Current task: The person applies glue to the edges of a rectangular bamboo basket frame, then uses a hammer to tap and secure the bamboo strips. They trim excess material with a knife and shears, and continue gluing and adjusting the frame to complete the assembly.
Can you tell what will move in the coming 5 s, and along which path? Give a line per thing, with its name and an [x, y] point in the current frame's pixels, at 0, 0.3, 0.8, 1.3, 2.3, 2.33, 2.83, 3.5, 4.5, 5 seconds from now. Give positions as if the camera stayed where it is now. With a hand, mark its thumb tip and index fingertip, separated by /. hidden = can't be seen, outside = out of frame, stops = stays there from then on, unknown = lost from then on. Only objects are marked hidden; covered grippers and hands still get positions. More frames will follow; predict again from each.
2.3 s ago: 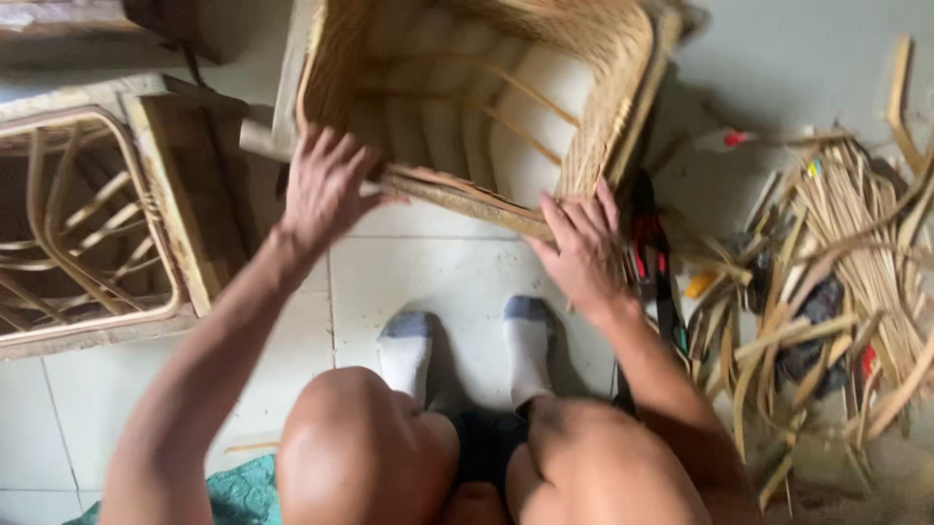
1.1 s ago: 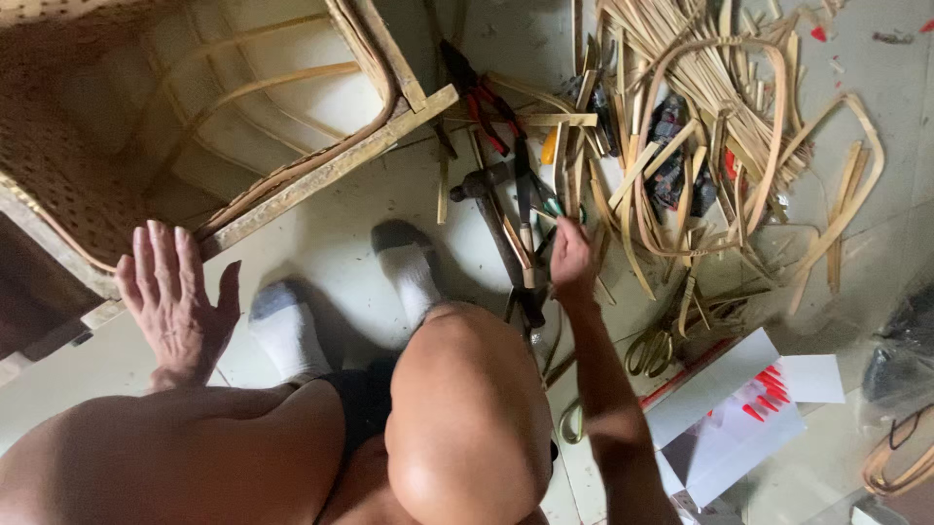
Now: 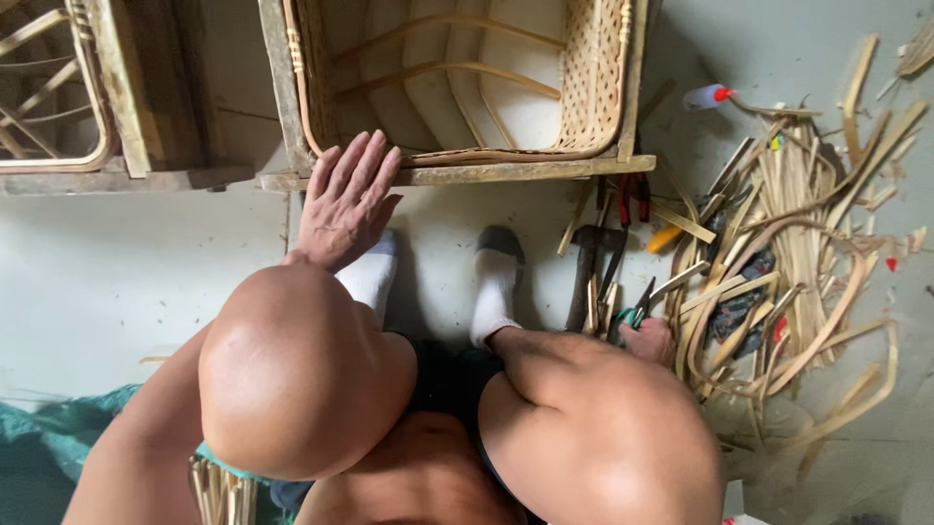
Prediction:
green-handled scissors: [638, 311] [702, 360] [597, 181] [549, 163] [537, 157] [535, 158] [526, 156] [535, 146] [503, 161] [480, 162]
right hand: [649, 337]/[658, 342] [665, 338]/[680, 339] [579, 208]/[614, 169] [545, 188]/[570, 157] [533, 191]/[564, 153] [532, 191]/[563, 153] [519, 193]/[550, 153] [520, 187]/[558, 148] [501, 196]/[534, 160] [480, 200]/[505, 151]

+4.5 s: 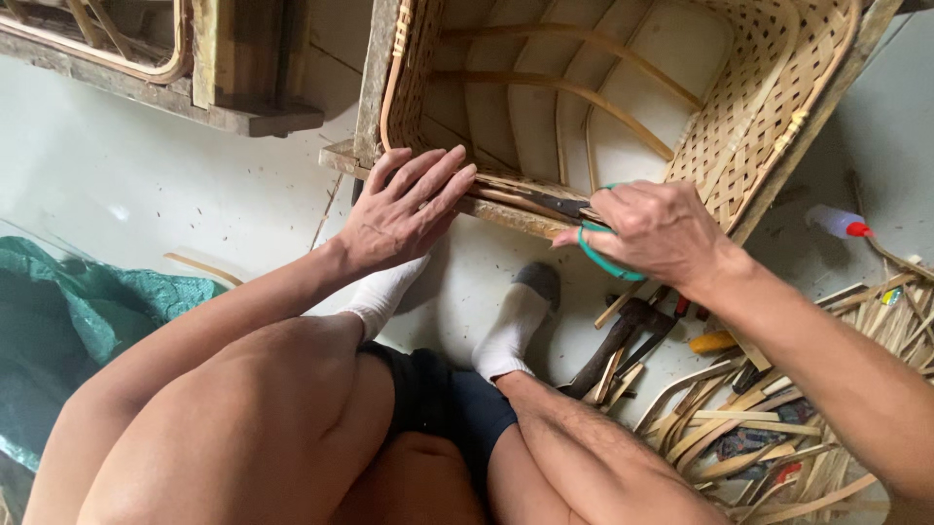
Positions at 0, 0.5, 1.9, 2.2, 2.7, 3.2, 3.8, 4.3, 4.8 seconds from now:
green-handled scissors: [584, 214] [555, 216] [525, 204] [536, 189] [508, 200] [506, 197] [510, 201] [794, 301] [720, 315]
left hand: [451, 210]/[469, 167] [449, 216]/[457, 170] [415, 200]/[410, 160] [412, 199]/[408, 161] [410, 196]/[406, 160] [411, 195]/[407, 159] [411, 196]/[406, 161] [448, 213]/[433, 159] [493, 213]/[509, 168]
right hand: [566, 248]/[617, 223] [542, 250]/[592, 208] [521, 239]/[571, 209] [530, 234]/[581, 193] [506, 237]/[550, 199] [500, 229]/[552, 194] [499, 235]/[550, 197] [711, 279]/[783, 279] [664, 287]/[727, 290]

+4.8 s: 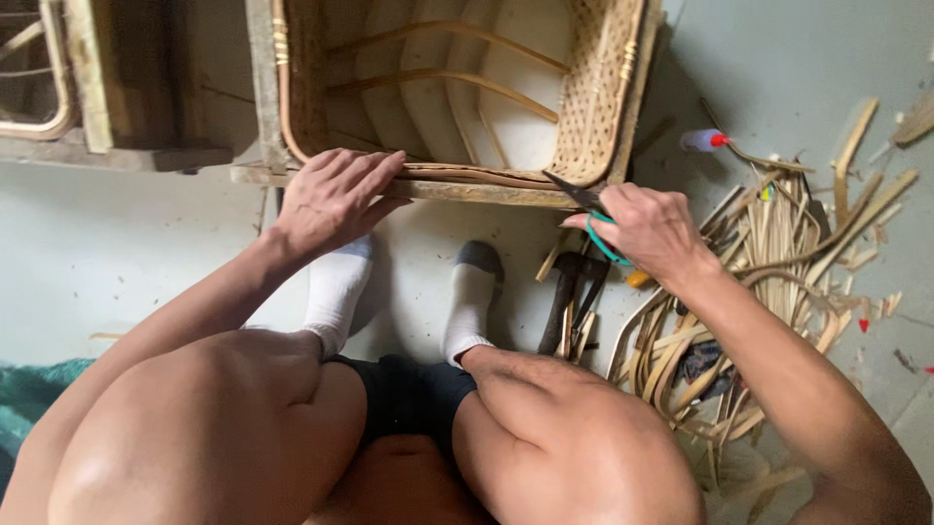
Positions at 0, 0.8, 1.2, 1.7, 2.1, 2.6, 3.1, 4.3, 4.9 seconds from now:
woven bamboo basket in wooden frame: [455, 76] [456, 68] [443, 32] [451, 19] [449, 21] [466, 39] [473, 42] [472, 49] [504, 18]
green-handled scissors: [593, 209] [652, 352] [627, 364] stops
left hand: [399, 199]/[398, 151] [407, 198]/[390, 147] [355, 79]/[323, 12] [406, 79]/[318, 51] outside [358, 9]/[326, 4] outside outside [363, 46]/outside
right hand: [563, 224]/[611, 210] [645, 347]/[658, 365] [674, 260]/[685, 266] outside [563, 171]/[570, 179] [506, 233]/[530, 226] [504, 231]/[532, 222] [511, 234]/[532, 227] [640, 138]/[661, 118]

